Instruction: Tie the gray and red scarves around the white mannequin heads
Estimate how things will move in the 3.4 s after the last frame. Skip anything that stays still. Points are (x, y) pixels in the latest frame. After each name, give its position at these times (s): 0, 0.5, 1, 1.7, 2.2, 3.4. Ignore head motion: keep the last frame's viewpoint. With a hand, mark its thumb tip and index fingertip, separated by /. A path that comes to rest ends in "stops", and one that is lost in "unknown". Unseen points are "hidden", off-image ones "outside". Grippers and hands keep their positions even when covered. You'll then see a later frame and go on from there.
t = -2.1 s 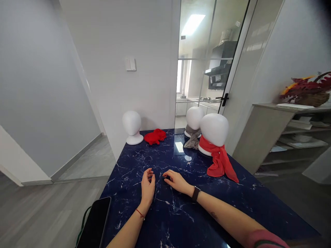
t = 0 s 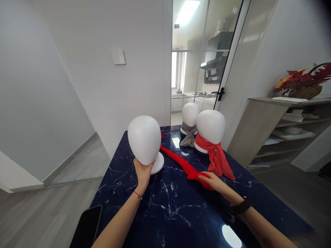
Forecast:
white mannequin head: (145, 142) (148, 153) (149, 154) (147, 159) stops
bright red scarf: (187, 167) (184, 160) (181, 161) (189, 216) (189, 211) (174, 162)
left hand: (153, 159)/(141, 154) (158, 171)/(145, 166) (158, 172)/(145, 166) (188, 200)/(197, 203) (201, 229)/outside (127, 213)/(141, 210)
right hand: (199, 173)/(197, 175) (193, 155)/(192, 152) (192, 160)/(190, 159) outside/(202, 244) (196, 195)/(186, 185) (213, 108)/(212, 107)

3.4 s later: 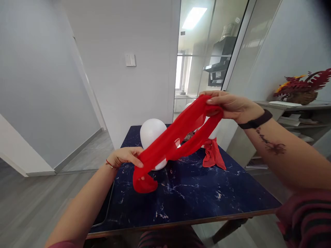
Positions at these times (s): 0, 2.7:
bright red scarf: (173, 138) (164, 165)
left hand: (141, 168)/(149, 169) (152, 165)/(155, 160)
right hand: (200, 102)/(199, 101) (161, 162)/(160, 163)

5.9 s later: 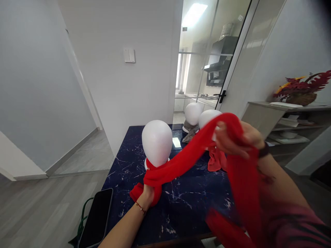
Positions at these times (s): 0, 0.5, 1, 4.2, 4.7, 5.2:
bright red scarf: (184, 160) (154, 159) (183, 172) hidden (149, 162) (157, 173)
right hand: (218, 123)/(212, 137) (159, 104)/(157, 106) (209, 126)/(200, 134) unknown

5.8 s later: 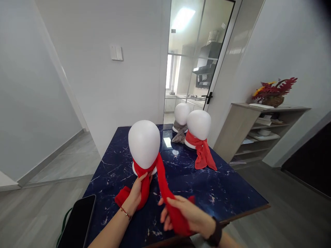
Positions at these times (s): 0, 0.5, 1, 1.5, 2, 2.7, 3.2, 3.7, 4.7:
bright red scarf: (158, 176) (148, 183) (141, 182) (140, 186) (147, 189) (147, 190) (151, 190) (152, 193) (150, 185)
left hand: (149, 173)/(150, 168) (148, 178)/(150, 174) (139, 189)/(147, 191) (146, 203)/(153, 193) (154, 204)/(155, 191) (144, 200)/(143, 183) (154, 184)/(147, 177) unknown
right hand: (167, 196)/(159, 204) (147, 218)/(141, 212) (155, 198)/(145, 205) (156, 203)/(152, 218) (155, 200)/(151, 199) (159, 206)/(154, 204) (152, 217)/(151, 202) (162, 202)/(159, 200) (152, 179)/(146, 174)

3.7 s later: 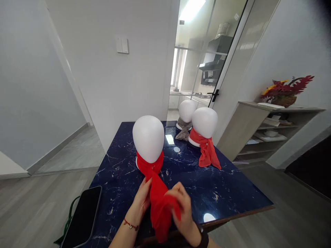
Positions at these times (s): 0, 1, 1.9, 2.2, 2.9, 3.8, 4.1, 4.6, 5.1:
bright red scarf: (156, 187) (154, 179) (154, 171) (153, 165) (151, 173) (151, 186) (150, 186) (151, 182) (154, 183)
right hand: (167, 196)/(164, 194) (156, 174)/(150, 168) (160, 172)/(159, 172) (164, 158)/(163, 158) (152, 194)/(150, 184) (156, 179)/(155, 173) (168, 164)/(164, 161) (163, 159)/(161, 158) (164, 154)/(164, 152)

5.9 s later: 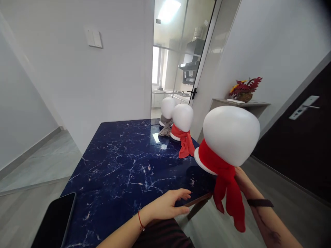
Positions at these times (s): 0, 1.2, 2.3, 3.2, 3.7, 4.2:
white mannequin head: (229, 138) (205, 136) (214, 144) stops
bright red scarf: (224, 172) (208, 162) (216, 172) stops
left hand: (191, 214)/(194, 193) (158, 176)/(161, 175) (128, 195)/(129, 182) (112, 195)/(114, 186) (111, 197)/(117, 189) (111, 198)/(117, 190)
right hand: (223, 164)/(220, 162) (211, 154)/(210, 155) (144, 196)/(142, 185) (145, 195)/(144, 188) stops

